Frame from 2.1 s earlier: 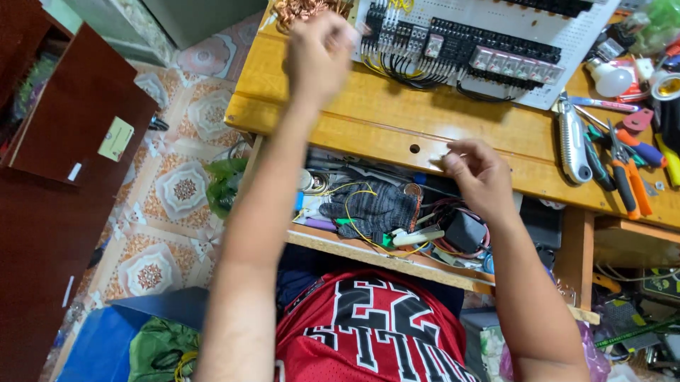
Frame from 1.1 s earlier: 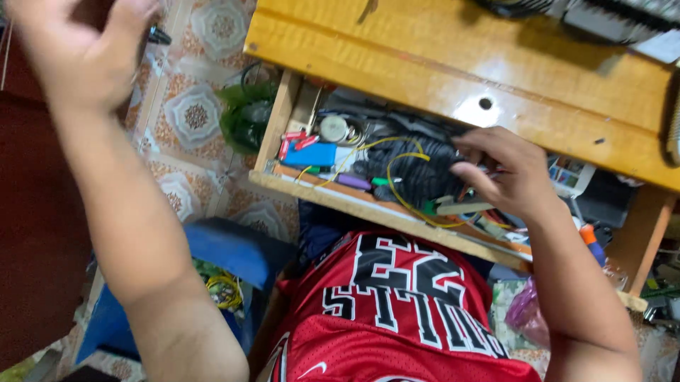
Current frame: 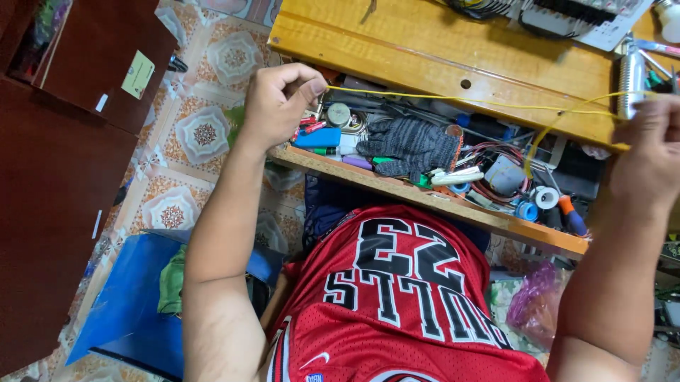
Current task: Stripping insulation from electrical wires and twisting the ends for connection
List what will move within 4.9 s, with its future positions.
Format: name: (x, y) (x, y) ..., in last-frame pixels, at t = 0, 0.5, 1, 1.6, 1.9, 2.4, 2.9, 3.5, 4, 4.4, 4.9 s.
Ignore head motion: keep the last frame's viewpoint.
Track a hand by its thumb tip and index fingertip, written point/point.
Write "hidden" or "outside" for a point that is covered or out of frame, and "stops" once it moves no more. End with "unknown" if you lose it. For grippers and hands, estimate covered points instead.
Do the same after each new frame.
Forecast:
thin yellow wire: (510, 106) (408, 161) (428, 176) (419, 166) (418, 159) (416, 159) (417, 162) (422, 153) (455, 127) (488, 132) (508, 143)
orange-handled snips: (678, 117) (678, 117) (678, 117) (678, 117) (676, 111) (672, 114) outside (493, 148) (581, 80) (558, 81) (584, 86)
left hand: (326, 80)/(326, 91) (428, 127)/(448, 111) (504, 117)/(498, 116) (518, 94)/(510, 95) (480, 55)/(488, 53) (481, 56)/(486, 54) (477, 51)/(484, 46) (470, 37)/(477, 34) (484, 55)/(502, 39) (513, 103)/(516, 98) (526, 102)/(526, 106)
right hand: (652, 101)/(630, 116) (570, 116)/(572, 100) (529, 131)/(529, 124) (613, 109)/(614, 108) (669, 116)/outside (658, 122)/outside (665, 136)/outside (497, 155)/(508, 145) (542, 86)/(556, 71) (519, 81)/(539, 72) (546, 74)/(577, 72)

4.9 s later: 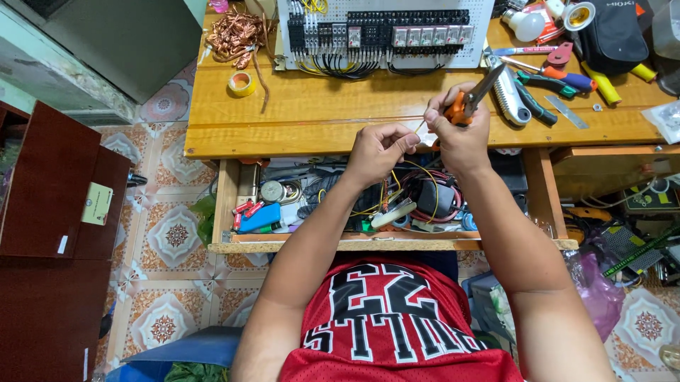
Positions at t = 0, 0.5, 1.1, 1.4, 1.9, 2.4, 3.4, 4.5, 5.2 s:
thin yellow wire: (423, 172) (422, 174) (266, 171) (296, 179) (303, 166) (313, 161) (325, 166) (325, 170) (327, 186)
orange-handled snips: (462, 107) (505, 99) (501, 99) (482, 104) (451, 116) (428, 140) stops
left hand: (417, 137)/(420, 140) (407, 150)/(408, 154) (324, 151)/(331, 153) (385, 163)/(383, 124) (385, 98)/(391, 97) (389, 93)/(392, 83) (413, 121)/(412, 125) (414, 114)/(419, 120) (432, 142)/(401, 143)
right hand: (423, 109)/(447, 101) (461, 93)/(491, 88) (460, 96)/(481, 90) (444, 104)/(462, 95) (424, 117)/(421, 106) (405, 166)/(390, 119) (409, 161)/(408, 143) (422, 154)/(416, 134) (413, 165)/(402, 145)

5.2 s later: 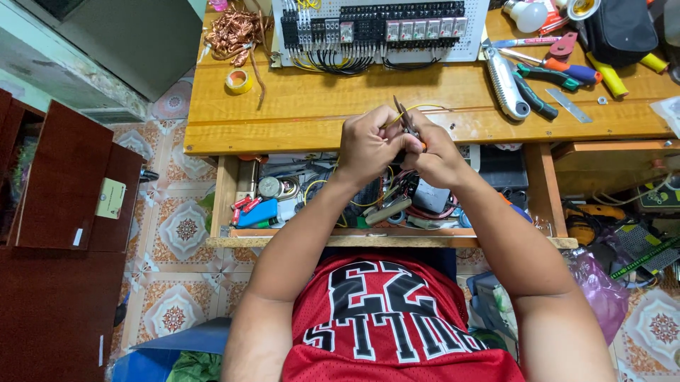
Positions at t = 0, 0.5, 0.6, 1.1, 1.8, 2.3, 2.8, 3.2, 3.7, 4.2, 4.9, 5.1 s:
thin yellow wire: (317, 183) (314, 181) (315, 182) (316, 185) (311, 184) (322, 187) (287, 167) (282, 165) (284, 161) (283, 162) (289, 159) (286, 156)
orange-handled snips: (412, 132) (405, 130) (403, 130) (409, 134) (410, 131) (407, 140) (566, 65) (578, 92) (584, 100) stops
left hand: (422, 137)/(391, 138) (408, 131)/(378, 140) (409, 134)/(378, 138) (384, 107)/(391, 106) (407, 127)/(394, 123) (356, 94)/(353, 105) (356, 102)/(352, 116) (368, 116)/(364, 119) (367, 117)/(368, 118) (366, 119)/(366, 118) (365, 122)/(365, 119) (363, 124)/(363, 123)
right hand: (406, 161)/(394, 140) (396, 168)/(385, 137) (392, 168)/(381, 136) (393, 159)/(378, 128) (400, 151)/(389, 129) (405, 162)/(386, 141) (542, 78)/(561, 44) (560, 95)/(587, 74) (400, 124)/(402, 105) (384, 121)/(384, 120) (387, 127)/(390, 123) (437, 89)/(444, 74)

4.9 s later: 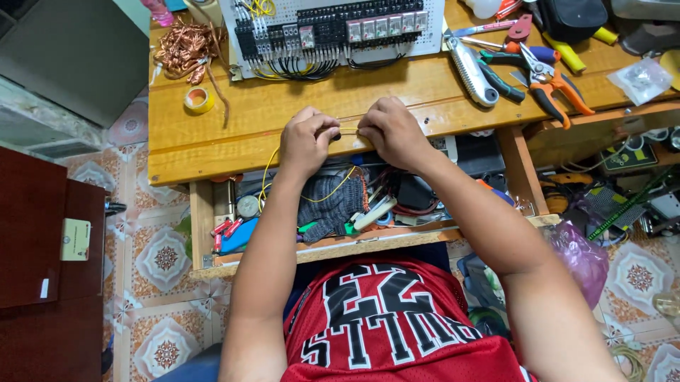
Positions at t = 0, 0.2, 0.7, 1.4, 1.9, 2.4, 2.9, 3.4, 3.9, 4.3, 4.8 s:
white utility knife: (470, 72) (470, 72) (462, 55) (396, 119) (376, 121) (375, 121) (377, 120) (374, 123) (377, 123) stops
left hand: (338, 128)/(338, 126) (336, 131)/(336, 129) (326, 127)/(334, 127) (327, 126)/(332, 127) (321, 124)/(328, 123) (316, 125)/(328, 125) (322, 124)/(326, 126) (326, 123)/(327, 128) (325, 122)/(328, 129) (324, 122)/(328, 129) (318, 124)/(329, 126)
right hand: (361, 131)/(363, 126) (406, 87)/(410, 71) (461, 69)/(470, 45) (387, 118)/(371, 107) (353, 124)/(336, 118) (355, 125)/(336, 119) (354, 126)/(350, 124) (351, 129)/(357, 130) (353, 131)/(354, 131) (354, 131)/(356, 132) (354, 129)/(346, 125)

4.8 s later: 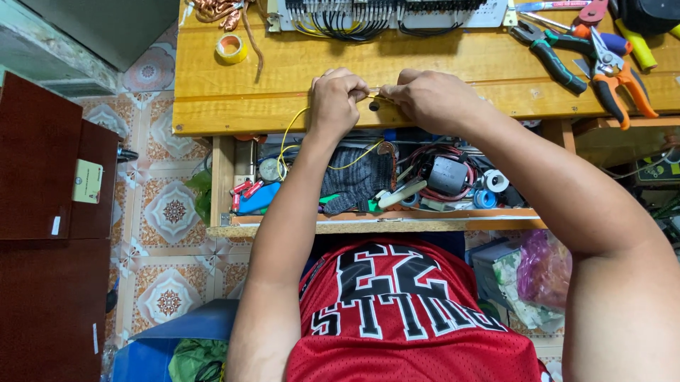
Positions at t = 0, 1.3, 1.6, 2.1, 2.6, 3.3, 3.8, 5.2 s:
white utility knife: (427, 101) (429, 116) (435, 120) (443, 115) (435, 111) (436, 106) (444, 102) (449, 77)
left hand: (357, 92)/(369, 96) (374, 101)/(374, 98) (375, 101)/(374, 99) (375, 100)/(375, 96) (373, 101)/(373, 97) (373, 101)/(374, 100) (375, 97)/(379, 97) (370, 94)/(382, 98)
right hand: (397, 102)/(388, 97) (403, 113)/(396, 109) (410, 119)/(401, 111) (410, 106)/(399, 94) (405, 102)/(395, 99) (403, 99)/(393, 96) (401, 101)/(395, 97) (401, 100)/(385, 91)

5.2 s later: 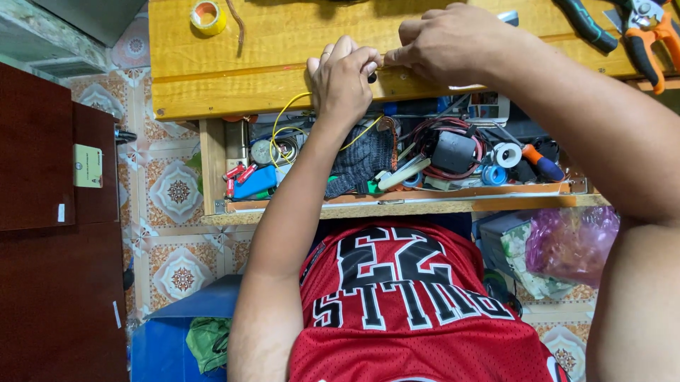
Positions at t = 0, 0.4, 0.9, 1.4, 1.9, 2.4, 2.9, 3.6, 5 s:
thin yellow wire: (273, 132) (273, 131) (273, 132) (272, 134) (275, 136) (280, 136) (289, 136) stops
white utility knife: (457, 40) (445, 51) (449, 51) (461, 55) (478, 50) (483, 58) stops
left hand: (367, 64)/(380, 68) (362, 63)/(376, 69) (358, 65)/(377, 70) (353, 69)/(371, 69) (367, 55)/(367, 48) (383, 65)/(372, 51) (377, 63)/(377, 61) (376, 63)/(380, 61) (378, 70)/(381, 77)
right hand: (402, 69)/(384, 59) (411, 67)/(389, 58) (416, 64)/(392, 59) (430, 58)/(405, 51) (440, 55)/(423, 31) (388, 62)/(382, 66) (394, 66)/(392, 63) (391, 68)/(389, 58) (385, 88)/(384, 53)

